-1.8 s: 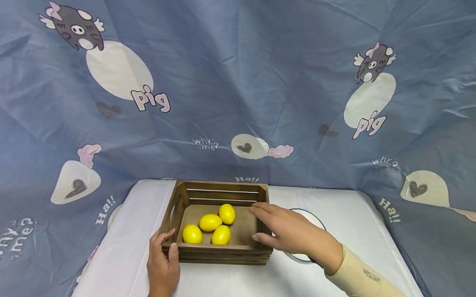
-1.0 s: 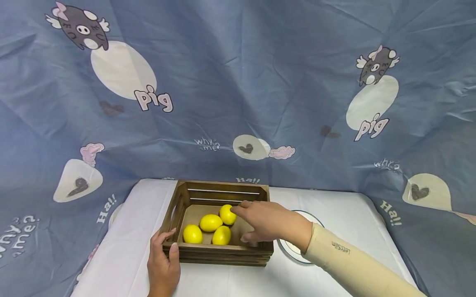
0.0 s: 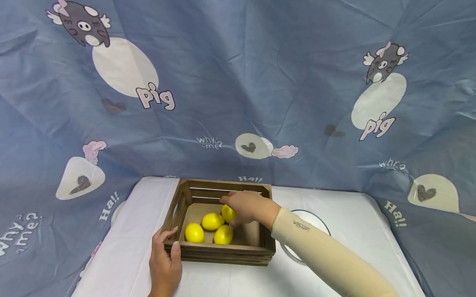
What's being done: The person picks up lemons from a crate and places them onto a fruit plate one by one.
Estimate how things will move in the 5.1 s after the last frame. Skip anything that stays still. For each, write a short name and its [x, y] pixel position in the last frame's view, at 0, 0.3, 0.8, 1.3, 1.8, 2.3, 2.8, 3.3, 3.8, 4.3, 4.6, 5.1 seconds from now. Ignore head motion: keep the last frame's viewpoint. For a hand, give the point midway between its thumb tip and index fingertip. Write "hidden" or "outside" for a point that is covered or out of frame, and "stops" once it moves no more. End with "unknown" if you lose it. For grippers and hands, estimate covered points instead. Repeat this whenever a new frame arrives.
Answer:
yellow lemon: [228, 214] [226, 215] [226, 216] [226, 216] [227, 218] [226, 219] [225, 220] [224, 221] [218, 221] [212, 223] [214, 223] [219, 222]
right hand: [220, 214] [219, 218] [219, 217] [221, 217] [221, 218] [223, 220] [225, 224] [225, 224] [217, 226] [208, 226] [206, 226] [210, 224]

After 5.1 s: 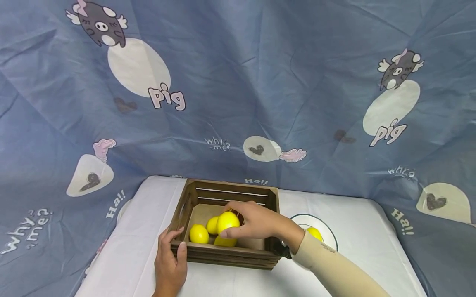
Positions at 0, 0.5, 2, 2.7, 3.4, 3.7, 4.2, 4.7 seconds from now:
yellow lemon: [228, 224] [244, 227] [340, 277] [345, 269] [343, 260] [340, 258] [335, 253] [331, 249]
right hand: [218, 226] [235, 231] [308, 256] [329, 257] [327, 254] [325, 253] [321, 250] [317, 245]

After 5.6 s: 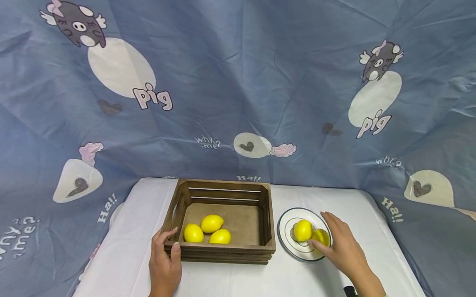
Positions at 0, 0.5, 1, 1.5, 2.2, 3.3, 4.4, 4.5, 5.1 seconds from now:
right hand: [310, 227] [290, 211] [268, 207] [240, 214] [208, 221] [212, 239] [218, 238] stops

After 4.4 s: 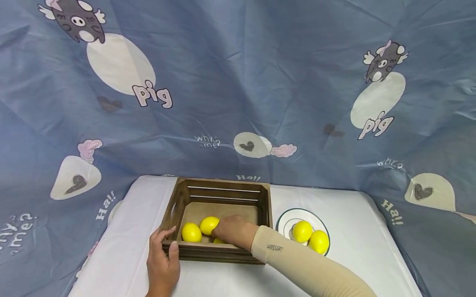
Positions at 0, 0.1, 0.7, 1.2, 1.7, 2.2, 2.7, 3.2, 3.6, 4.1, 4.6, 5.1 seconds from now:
yellow lemon: [219, 240] [219, 240] [218, 240] [218, 239] [215, 238] [208, 232] [209, 223] [207, 212] [208, 207] [243, 206] [287, 218] [302, 243]
right hand: [216, 238] [216, 237] [218, 238] [214, 233] [211, 232] [204, 231] [204, 224] [204, 215] [204, 210] [235, 207] [278, 218] [295, 243]

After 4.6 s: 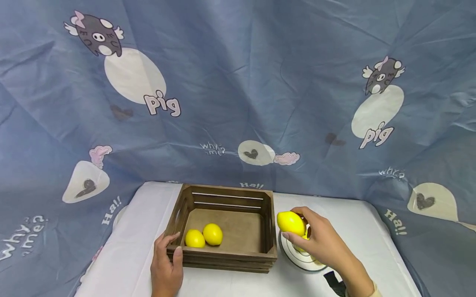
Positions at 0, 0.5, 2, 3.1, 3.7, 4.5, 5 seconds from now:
yellow lemon: [291, 224] [306, 250] [302, 256] stops
right hand: [282, 224] [298, 250] [297, 258] [265, 214] [228, 215] [199, 227] [201, 237]

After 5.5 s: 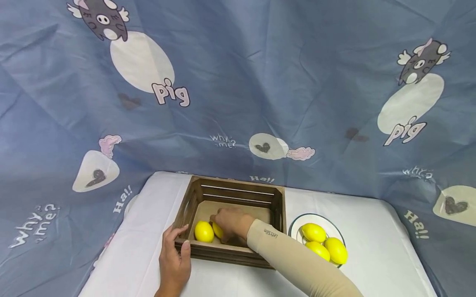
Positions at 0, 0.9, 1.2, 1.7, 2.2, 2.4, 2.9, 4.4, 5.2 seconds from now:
yellow lemon: [218, 229] [217, 215] [218, 210] [217, 213] [222, 218] [226, 221] [261, 218] [332, 226] [322, 227]
right hand: [214, 233] [210, 216] [211, 211] [210, 214] [214, 219] [218, 222] [249, 218] [323, 223] [315, 226]

